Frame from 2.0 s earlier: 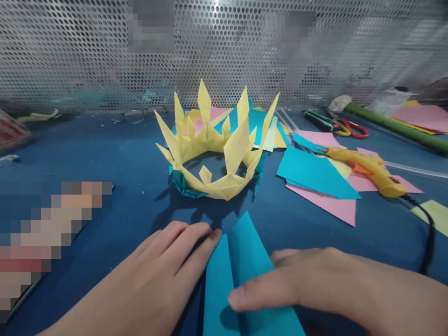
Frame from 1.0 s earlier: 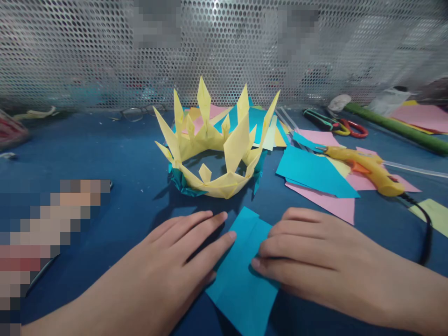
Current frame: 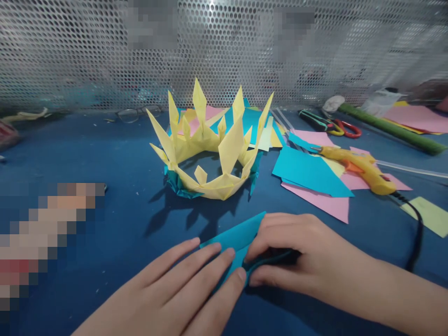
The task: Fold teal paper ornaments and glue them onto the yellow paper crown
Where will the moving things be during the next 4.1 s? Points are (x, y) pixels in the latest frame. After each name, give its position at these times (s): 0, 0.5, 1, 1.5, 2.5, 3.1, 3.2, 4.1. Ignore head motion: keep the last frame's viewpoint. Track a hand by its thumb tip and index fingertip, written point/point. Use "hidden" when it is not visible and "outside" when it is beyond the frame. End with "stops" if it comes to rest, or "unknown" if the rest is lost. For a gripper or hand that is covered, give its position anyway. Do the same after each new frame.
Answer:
left hand: (199, 303)/(242, 279) (196, 295)/(237, 275) (208, 300)/(233, 283) (203, 325)/(233, 280) (197, 319)/(225, 282) (203, 327)/(232, 286) (201, 324)/(232, 285) (197, 311)/(229, 284)
right hand: (248, 276)/(248, 273) (249, 256)/(244, 245) (247, 248)/(243, 245) (243, 257)/(249, 245) (270, 241)/(259, 236) (253, 241)/(244, 243) (254, 238)/(243, 248) (265, 240)/(241, 260)

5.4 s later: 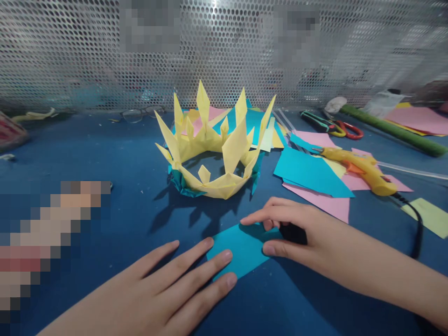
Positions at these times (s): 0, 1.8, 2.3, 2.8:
folded teal paper: (242, 248) (235, 244) (238, 257) (238, 271)
left hand: (212, 316)/(231, 257) (204, 312)/(231, 284) unknown
right hand: (262, 246)/(241, 229) (256, 280)/(244, 258) (256, 268)/(251, 269) (256, 312)/(231, 289)

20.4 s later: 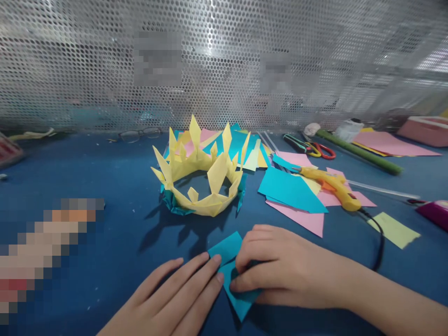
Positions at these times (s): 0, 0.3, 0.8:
folded teal paper: (237, 274) (231, 261) (232, 258)
right hand: (242, 295)/(234, 293) (233, 295)/(231, 295) (227, 276)/(223, 272)

